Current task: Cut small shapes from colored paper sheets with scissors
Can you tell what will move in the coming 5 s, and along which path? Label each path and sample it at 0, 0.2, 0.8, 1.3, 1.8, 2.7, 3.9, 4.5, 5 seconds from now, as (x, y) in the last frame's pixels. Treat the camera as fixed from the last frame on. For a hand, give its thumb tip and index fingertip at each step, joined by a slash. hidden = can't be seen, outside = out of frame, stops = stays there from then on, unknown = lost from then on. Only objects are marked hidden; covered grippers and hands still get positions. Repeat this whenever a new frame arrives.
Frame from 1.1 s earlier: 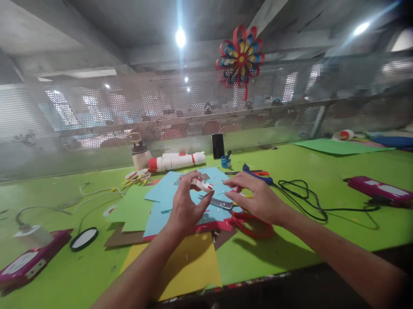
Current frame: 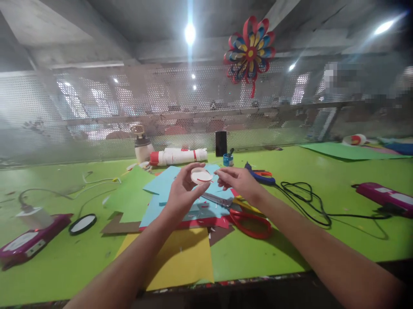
scissors with red and yellow handles: (235, 209) (235, 209) (235, 209) (235, 209) (235, 209) (235, 209) (232, 207) (235, 203) (248, 181)
small white round paper cutout: (201, 176) (210, 184) (207, 184) (107, 171) (110, 196) (112, 204) (100, 214) stops
light green paper sheet: (130, 194) (130, 194) (130, 194) (130, 194) (130, 194) (130, 194) (130, 194) (140, 192) (137, 192)
left hand: (210, 184)/(203, 167) (216, 193)/(212, 175) (217, 191)/(213, 180) (129, 171)/(123, 163) (116, 195)/(114, 190) (114, 203)/(110, 198) (179, 207)/(183, 206) (166, 194)/(170, 193) (134, 177)/(131, 173)
right hand: (217, 174)/(214, 175) (214, 177)/(209, 180) (209, 180)/(212, 191) (208, 193)/(218, 203) (212, 187)/(214, 195) (210, 191)/(215, 201) (231, 207)/(231, 202) (241, 211)/(233, 196) (247, 189)/(245, 177)

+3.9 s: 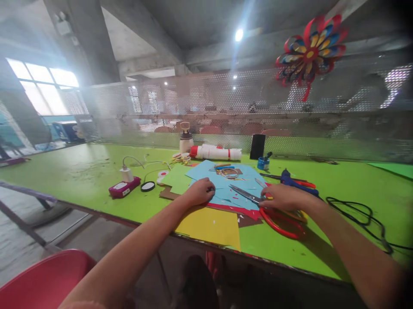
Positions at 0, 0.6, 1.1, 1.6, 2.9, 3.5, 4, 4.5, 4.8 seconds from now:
scissors with red and yellow handles: (263, 204) (266, 202) (285, 184) (277, 189) (271, 203) (269, 207) stops
light green paper sheet: (179, 178) (186, 173) (183, 173) hidden (179, 179) stops
left hand: (213, 193)/(216, 193) (205, 179)/(208, 179) (185, 161)/(182, 158) unknown
right hand: (262, 204)/(262, 201) (272, 211)/(265, 196) (282, 192)/(281, 181) (278, 195)/(276, 184) (272, 207)/(268, 195) (234, 256)/(226, 241) (236, 242)/(225, 238) (233, 226)/(221, 220) (232, 247)/(228, 244)

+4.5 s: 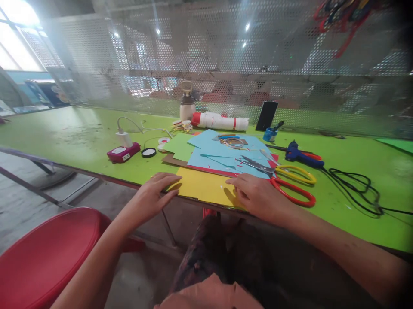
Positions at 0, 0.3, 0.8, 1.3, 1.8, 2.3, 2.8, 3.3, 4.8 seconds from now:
yellow paper sheet: (205, 187) (205, 187) (205, 187) (205, 187) (207, 188) (215, 187) (211, 190) (212, 189) (212, 170)
left hand: (176, 191)/(182, 179) (181, 189)/(183, 178) (176, 190)/(178, 178) (189, 202)/(196, 191) (201, 202)/(206, 200) (201, 195)/(205, 197) (196, 207)/(201, 209) (202, 203)/(201, 209) (205, 174)/(207, 174)
right hand: (238, 190)/(226, 185) (237, 207)/(233, 205) (238, 205)/(241, 211) (237, 207)/(239, 211) (240, 213)/(242, 213) (250, 212)/(243, 193) (249, 209)/(249, 217) (249, 218)/(244, 215) (281, 187)/(275, 185)

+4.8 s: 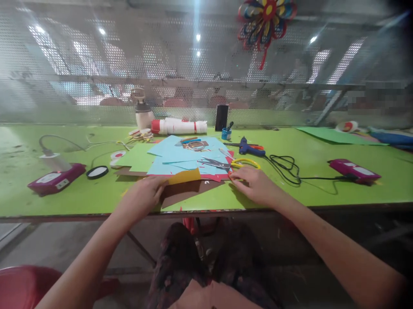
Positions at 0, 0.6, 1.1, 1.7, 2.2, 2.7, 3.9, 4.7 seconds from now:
yellow paper sheet: (176, 178) (176, 189) (180, 177) (182, 184) (184, 187) (181, 168) (175, 189) (175, 187)
light blue paper sheet with cut edges: (186, 166) (186, 166) (186, 166) (190, 158) (188, 157) (191, 153) (187, 164) (187, 164)
red paper sheet: (208, 178) (208, 178) (211, 175) (198, 163) (196, 164) (203, 160) (199, 175) (208, 175)
left hand: (165, 184)/(169, 183) (166, 196)/(172, 190) (167, 180)/(168, 187) (180, 196)/(177, 188) (179, 201)/(178, 196) (170, 170)/(169, 173) (184, 198)/(181, 185) (202, 176)/(203, 168)
right hand: (234, 180)/(230, 179) (240, 177)/(237, 175) (231, 177)/(232, 178) (227, 160)/(225, 163) (227, 164)/(225, 166) (227, 160)/(226, 164) (224, 176)/(222, 170) (218, 182)/(217, 175)

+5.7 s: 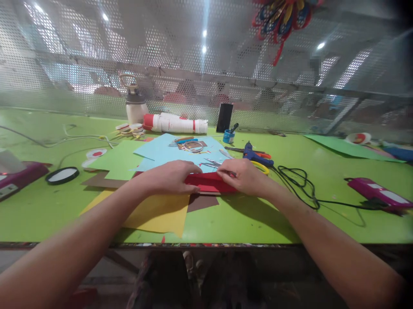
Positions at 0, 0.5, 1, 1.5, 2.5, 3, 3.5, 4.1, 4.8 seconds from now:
light blue paper sheet with cut edges: (194, 168) (194, 166) (197, 163) (196, 154) (191, 163) (193, 174) (197, 167) (195, 175) (195, 173)
light blue paper sheet: (168, 149) (168, 149) (168, 149) (173, 144) (176, 142) (173, 146) stops
red paper sheet: (204, 182) (206, 185) (208, 173) (209, 167) (204, 174) (202, 189) stops
left hand: (199, 189)/(203, 180) (189, 189)/(201, 184) (191, 175)/(191, 178) (188, 162)/(185, 165) (172, 170)/(172, 171) (175, 185)/(170, 185) (193, 183)/(193, 169) (179, 185)/(184, 177) (177, 182)/(188, 174)
right hand: (220, 173)/(218, 179) (217, 176)/(218, 183) (224, 180)/(220, 172) (229, 164)/(226, 165) (230, 171)/(228, 175) (225, 189)/(217, 174) (228, 175)/(223, 180) (234, 178)/(231, 188) (232, 177)/(230, 184)

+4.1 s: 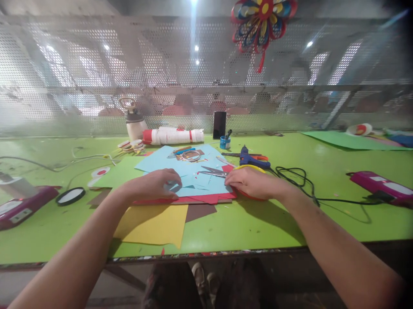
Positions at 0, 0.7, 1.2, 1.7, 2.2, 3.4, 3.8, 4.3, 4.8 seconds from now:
scissors with red and yellow handles: (232, 175) (232, 175) (232, 175) (232, 175) (231, 175) (266, 187) (267, 195) stops
light blue paper sheet with cut edges: (192, 185) (193, 183) (194, 171) (195, 182) (193, 181) (193, 182) (190, 189) (187, 190) (190, 189)
left hand: (178, 196)/(182, 187) (175, 193)/(186, 184) (168, 166)/(168, 170) (174, 186)/(177, 190) (169, 189)/(178, 192) (174, 190)/(184, 185) (175, 196)/(178, 201) (169, 200)/(170, 204) (166, 198)/(171, 204)
right hand: (230, 184)/(229, 194) (229, 183)/(227, 190) (228, 172)/(226, 175) (227, 175)/(229, 181) (243, 188)/(233, 174) (271, 193)/(270, 185) (220, 190)/(210, 177) (208, 171)/(200, 172) (212, 164)/(205, 165)

